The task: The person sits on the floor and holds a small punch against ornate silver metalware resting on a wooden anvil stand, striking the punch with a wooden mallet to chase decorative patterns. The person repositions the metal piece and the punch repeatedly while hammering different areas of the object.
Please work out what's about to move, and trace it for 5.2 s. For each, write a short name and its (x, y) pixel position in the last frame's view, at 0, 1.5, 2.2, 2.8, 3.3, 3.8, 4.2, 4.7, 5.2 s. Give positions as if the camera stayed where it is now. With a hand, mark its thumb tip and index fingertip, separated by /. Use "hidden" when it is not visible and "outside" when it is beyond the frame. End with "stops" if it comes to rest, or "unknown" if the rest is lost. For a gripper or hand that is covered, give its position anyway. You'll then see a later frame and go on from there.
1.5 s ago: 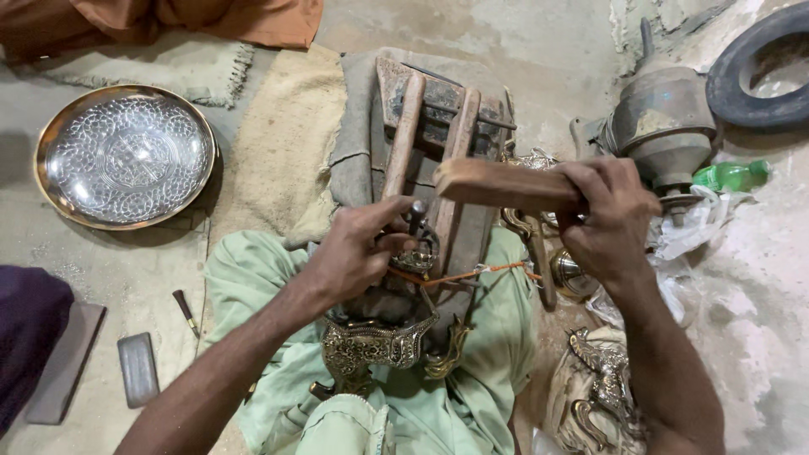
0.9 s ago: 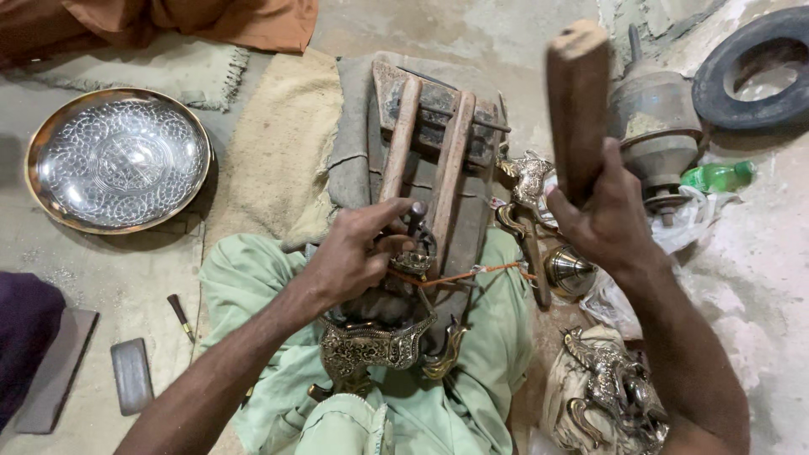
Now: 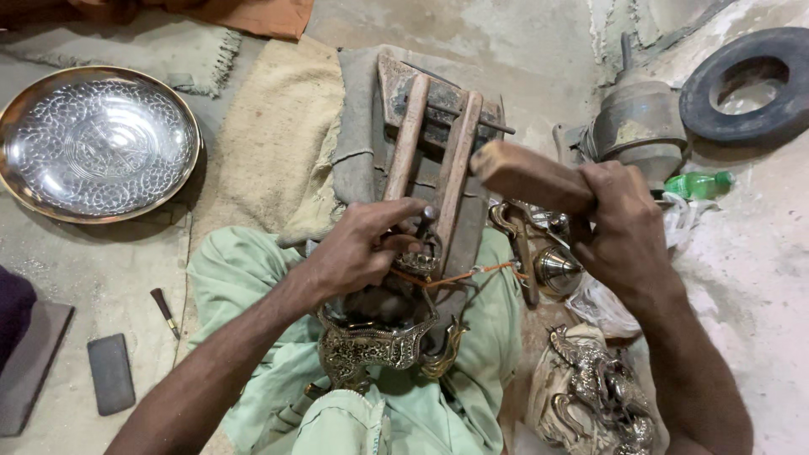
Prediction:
wooden mallet stick: (559, 187) (550, 176) (562, 184) (569, 204) (545, 93) (526, 127) (537, 133) (537, 158) (543, 135)
dark-handled metal punch: (425, 225) (406, 222) (406, 223) (396, 215) (389, 210) (390, 210) (391, 209) (389, 210) (382, 199)
left hand: (413, 244)/(429, 207) (409, 242)/(419, 214) (407, 240)/(424, 208) (405, 236)/(418, 198) (402, 233)/(407, 196) (404, 235)/(409, 197) (404, 236)/(409, 197) (407, 234)/(415, 194) (408, 225)/(415, 178)
right hand: (573, 210)/(579, 166) (591, 181)/(573, 149) (593, 191)/(570, 155) (591, 217)/(567, 176) (564, 167)/(563, 116) (576, 162)/(557, 124) (564, 150)/(559, 121) (588, 181)/(563, 139) (573, 145)/(552, 106)

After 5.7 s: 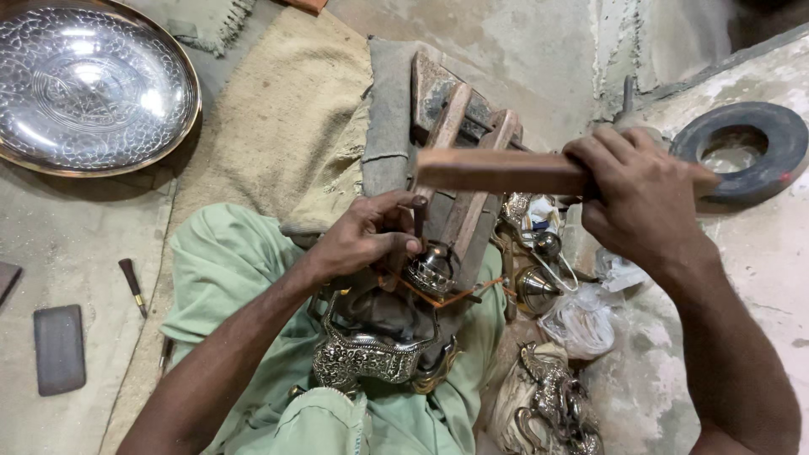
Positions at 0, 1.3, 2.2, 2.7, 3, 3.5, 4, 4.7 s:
wooden mallet stick: (560, 174) (552, 190) (522, 268) (540, 260) (537, 272) (573, 273) (601, 264) (561, 262)
dark-handled metal punch: (418, 220) (354, 190) hidden hidden (159, 357) stops
dark-handled metal punch: hidden hidden (204, 348) (291, 305) (410, 250) (394, 262) hidden hidden
left hand: (422, 245)/(435, 199) (367, 204)/(365, 163) (239, 348)/(208, 336) (308, 312)/(306, 293) (421, 273)/(414, 232) (407, 265)/(403, 248) (412, 274)/(405, 251) (406, 271)/(394, 244)
right hand: (590, 184)/(574, 149) (563, 225)/(570, 187) (500, 290)/(508, 267) (528, 309)/(552, 264) (554, 318)/(573, 263) (598, 277)/(605, 246) (604, 269)/(610, 236) (577, 273)/(584, 234)

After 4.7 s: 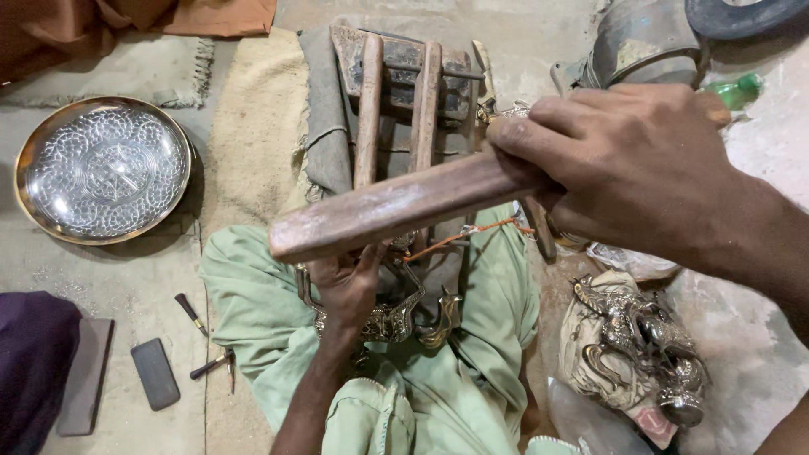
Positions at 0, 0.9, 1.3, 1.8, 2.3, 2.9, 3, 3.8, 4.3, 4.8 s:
wooden mallet stick: (499, 177) (444, 134) (458, 142) (439, 141) (515, 138) (479, 187) (473, 190) (479, 213) (422, 215) (417, 213)
dark-handled metal punch: hidden (358, 227) (365, 229) (360, 225) (366, 228) (383, 225) (384, 227) hidden hidden hidden
left hand: (383, 238)/(361, 216) (382, 236)/(346, 205) (381, 237)/(354, 211) (383, 237)/(354, 206) (381, 239)/(353, 209) (390, 236)/(387, 208) (387, 236)/(389, 215) (367, 239)/(352, 222) (362, 240)/(356, 230) (366, 243)/(356, 235)
right hand: (520, 183)/(512, 139) (485, 116)/(478, 80) (497, 121)/(482, 90) (495, 133)/(485, 99) (493, 144)/(514, 114) (531, 200)/(535, 161) (529, 198)/(528, 164) (484, 208)/(503, 185) (481, 192)/(473, 163) (478, 198)/(468, 172)

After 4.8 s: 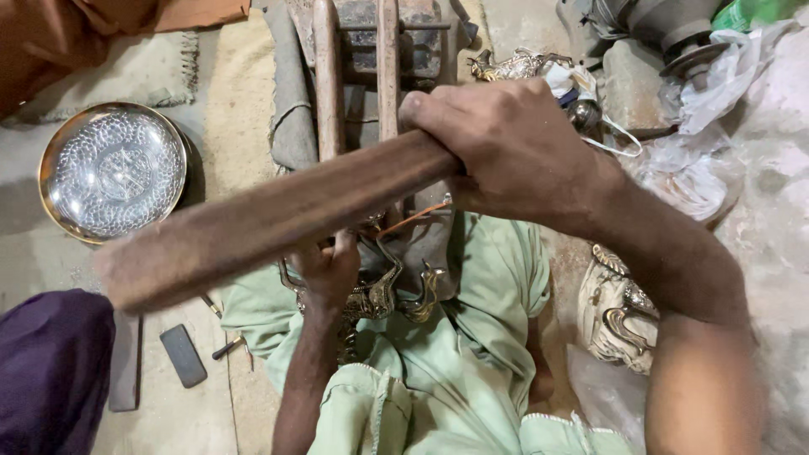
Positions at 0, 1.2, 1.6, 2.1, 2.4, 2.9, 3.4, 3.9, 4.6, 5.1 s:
wooden mallet stick: (360, 181) (436, 164) (399, 170) (433, 172) (443, 174) (467, 247) (502, 268) (490, 169) (372, 84) (426, 51)
dark-handled metal punch: hidden hidden hidden hidden (249, 227) (273, 252) (334, 273) (303, 210) (323, 215) (330, 211)
ornate silver camel-shaped metalware: (372, 282) (372, 282) (372, 282) (372, 282) (372, 282) (355, 282) (386, 299) (386, 307) stops
left hand: (348, 219)/(335, 212) (352, 218)/(340, 203) (353, 219)/(343, 204) (357, 215)/(350, 206) (284, 231)/(211, 215) (299, 279)/(259, 240) (353, 292)/(323, 255) (334, 227)/(290, 192) (352, 213)/(297, 191) (356, 210)/(318, 191)
right hand: (430, 157)/(411, 128) (453, 133)/(458, 121) (439, 166)/(430, 118) (461, 159)/(458, 131) (493, 212)/(483, 175) (435, 300)/(449, 293) (454, 331)/(475, 320) (492, 247)/(515, 200) (387, 84)/(363, 40) (405, 92)/(376, 58)

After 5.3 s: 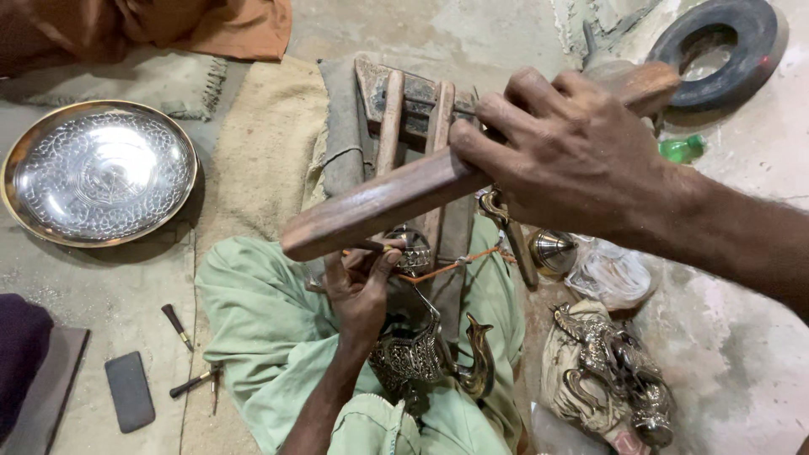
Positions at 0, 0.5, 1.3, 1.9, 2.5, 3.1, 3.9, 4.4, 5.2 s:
wooden mallet stick: (480, 162) (424, 161) (419, 179) (475, 169) (483, 195) (506, 192) (472, 196) (481, 185) (560, 183)
dark-handled metal punch: (370, 245) (368, 243) (373, 243) (377, 246) (392, 245) hidden hidden (385, 255) hidden
left hand: (394, 248)/(355, 219) (393, 248)/(343, 212) (397, 251)/(350, 216) (396, 253)/(372, 227) (406, 259)/(390, 232) (393, 273)/(386, 246) (390, 270)/(368, 241) (400, 265)/(380, 241) (400, 266)/(386, 243)
right hand: (493, 164)/(470, 131) (468, 152)/(434, 133) (445, 176)/(419, 158) (463, 175)/(447, 150) (523, 202)/(502, 160) (550, 177)/(554, 147) (507, 177)/(512, 156) (520, 167)/(529, 143) (534, 184)/(553, 160)

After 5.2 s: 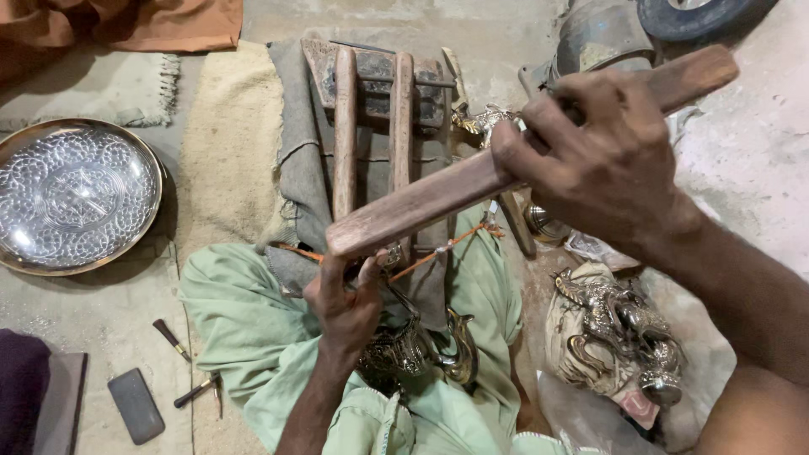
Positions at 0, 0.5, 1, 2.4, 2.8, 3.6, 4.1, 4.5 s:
wooden mallet stick: (531, 154) (542, 160) (508, 211) (457, 242) (404, 213) (460, 177) (402, 164) (370, 170)
dark-handled metal punch: hidden hidden (340, 259) (325, 251) hidden hidden (337, 260) (337, 259)
left hand: (374, 259)/(355, 238) (375, 262)/(357, 232) (365, 259)/(320, 235) (363, 260)/(319, 233) (368, 261)/(353, 253) (359, 255)/(344, 241) (369, 259)/(313, 238) (367, 261)/(313, 239)
right hand: (503, 157)/(520, 129) (524, 154)/(540, 136) (533, 217)/(525, 181) (499, 277)/(483, 219) (466, 182)/(442, 148) (475, 177)/(456, 142) (432, 159)/(423, 122) (425, 149)/(415, 113)

